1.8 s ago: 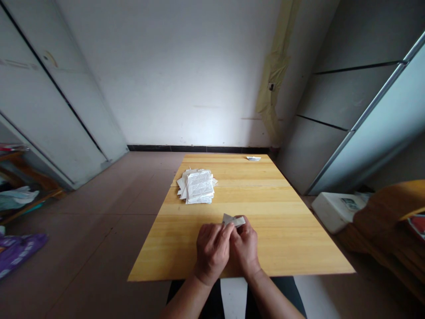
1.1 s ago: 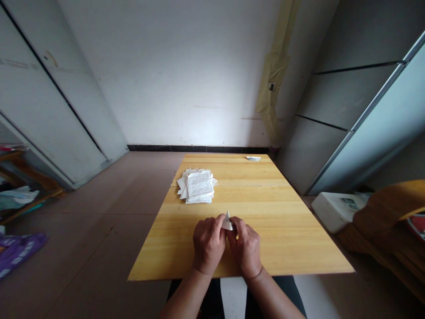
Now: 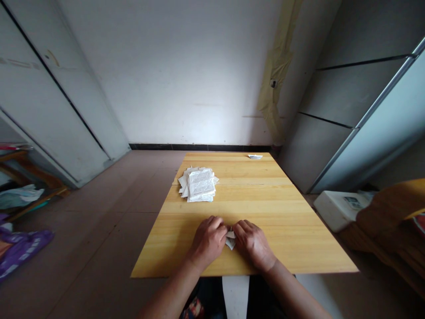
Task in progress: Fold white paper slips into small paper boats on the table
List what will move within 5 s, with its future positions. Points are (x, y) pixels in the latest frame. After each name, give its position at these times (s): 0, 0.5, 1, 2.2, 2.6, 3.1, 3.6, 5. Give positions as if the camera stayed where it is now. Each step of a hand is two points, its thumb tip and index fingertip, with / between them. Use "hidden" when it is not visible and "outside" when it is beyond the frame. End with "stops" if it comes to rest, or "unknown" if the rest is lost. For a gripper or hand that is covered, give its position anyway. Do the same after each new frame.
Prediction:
left hand: (224, 230)/(227, 233) (224, 233)/(227, 235) (221, 237)/(229, 233) (223, 242)/(228, 246) (222, 242)/(227, 246) (223, 242)/(227, 244) (220, 243)/(228, 242) (231, 278)/(233, 248)
right hand: (235, 229)/(235, 237) (237, 238)/(235, 240) (236, 243)/(233, 243) (238, 252)/(229, 246) (239, 254)/(227, 247) (243, 254)/(233, 248) (240, 257)/(231, 250) unknown

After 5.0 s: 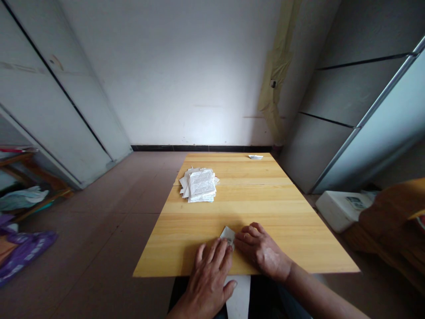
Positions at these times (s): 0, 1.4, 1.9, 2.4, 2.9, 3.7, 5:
folded white printed paper slip: (228, 237) (228, 238) (229, 263) (226, 229) (233, 230) (233, 234) (231, 233)
left hand: (232, 278)/(234, 248) (234, 276)/(235, 248) (226, 271)/(236, 271) (223, 230)/(221, 226) (227, 237)/(223, 224) (221, 241)/(227, 221) (218, 235)/(231, 231)

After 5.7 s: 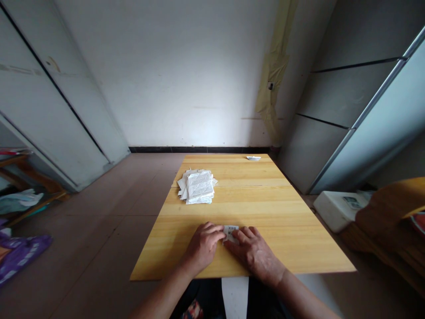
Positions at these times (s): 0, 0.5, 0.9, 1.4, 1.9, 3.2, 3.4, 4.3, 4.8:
left hand: (217, 237)/(228, 237) (218, 241)/(229, 241) (218, 241)/(227, 243) (217, 242)/(228, 246) (220, 245)/(230, 244) (232, 235)/(230, 238) (230, 231)/(229, 237) (227, 231)/(229, 235) (225, 232)/(229, 233)
right hand: (232, 249)/(223, 243) (241, 244)/(233, 238) (236, 242)/(225, 230) (244, 239)/(232, 223) (246, 238)/(235, 224) (241, 239)/(234, 232) (236, 236)/(235, 238) (240, 238)/(234, 227) (236, 230)/(236, 234)

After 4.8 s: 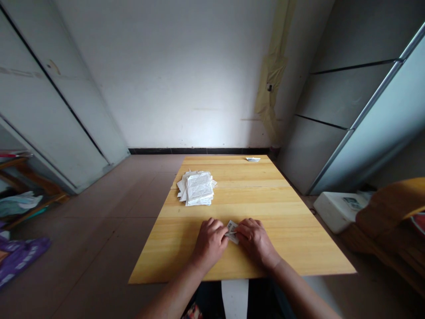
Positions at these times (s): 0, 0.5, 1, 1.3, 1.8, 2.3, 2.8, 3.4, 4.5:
right hand: (236, 232)/(236, 236) (239, 231)/(237, 233) (241, 225)/(241, 232) (241, 223)/(241, 228) (241, 225)/(240, 225) (241, 224)/(240, 224) (240, 224)/(240, 224) (241, 223)/(241, 225) (237, 226)/(239, 224)

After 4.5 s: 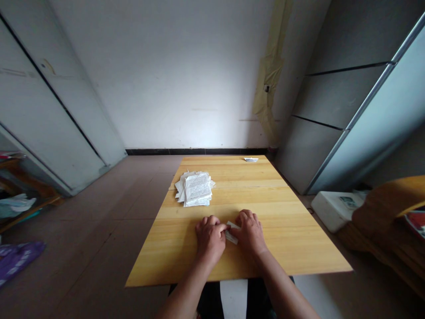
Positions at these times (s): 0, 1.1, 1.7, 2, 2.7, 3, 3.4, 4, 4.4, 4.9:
folded white printed paper slip: (232, 234) (229, 233) (230, 233) (230, 233) (228, 233) (228, 233) (233, 233) (230, 233) (231, 217) (226, 223)
left hand: (222, 231)/(230, 229) (213, 233)/(224, 227) (217, 231)/(224, 229) (217, 230)/(224, 227) (218, 232)/(226, 226) (217, 232)/(225, 227) (224, 229)/(231, 224) (222, 227)/(229, 227) (227, 220)/(225, 217) (221, 222)/(226, 224)
right hand: (235, 226)/(237, 224) (240, 234)/(230, 237) (238, 232)/(230, 237) (239, 232)/(230, 237) (235, 229)/(230, 228) (235, 227)/(232, 229) (243, 225)/(239, 226) (243, 227)/(238, 222) (237, 225)/(236, 219) (234, 221)/(232, 226)

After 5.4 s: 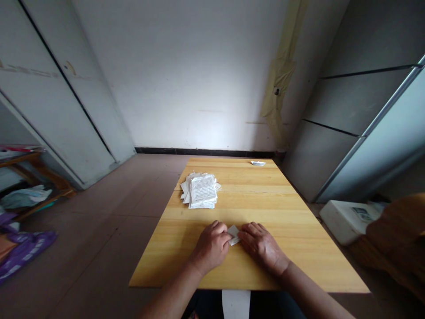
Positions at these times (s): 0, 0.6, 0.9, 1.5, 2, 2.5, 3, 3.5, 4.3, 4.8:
left hand: (226, 239)/(230, 244) (225, 232)/(226, 239) (224, 230)/(224, 236) (226, 229)/(225, 233) (224, 228)/(225, 231) (226, 231)/(235, 233) (228, 233)/(236, 233) stops
right hand: (241, 238)/(239, 239) (245, 235)/(242, 239) (245, 233)/(243, 238) (246, 233)/(244, 236) (246, 232)/(243, 236) (248, 233)/(244, 235) (247, 229)/(244, 231) (244, 231)/(239, 232) (246, 232)/(242, 231) (246, 227)/(243, 225)

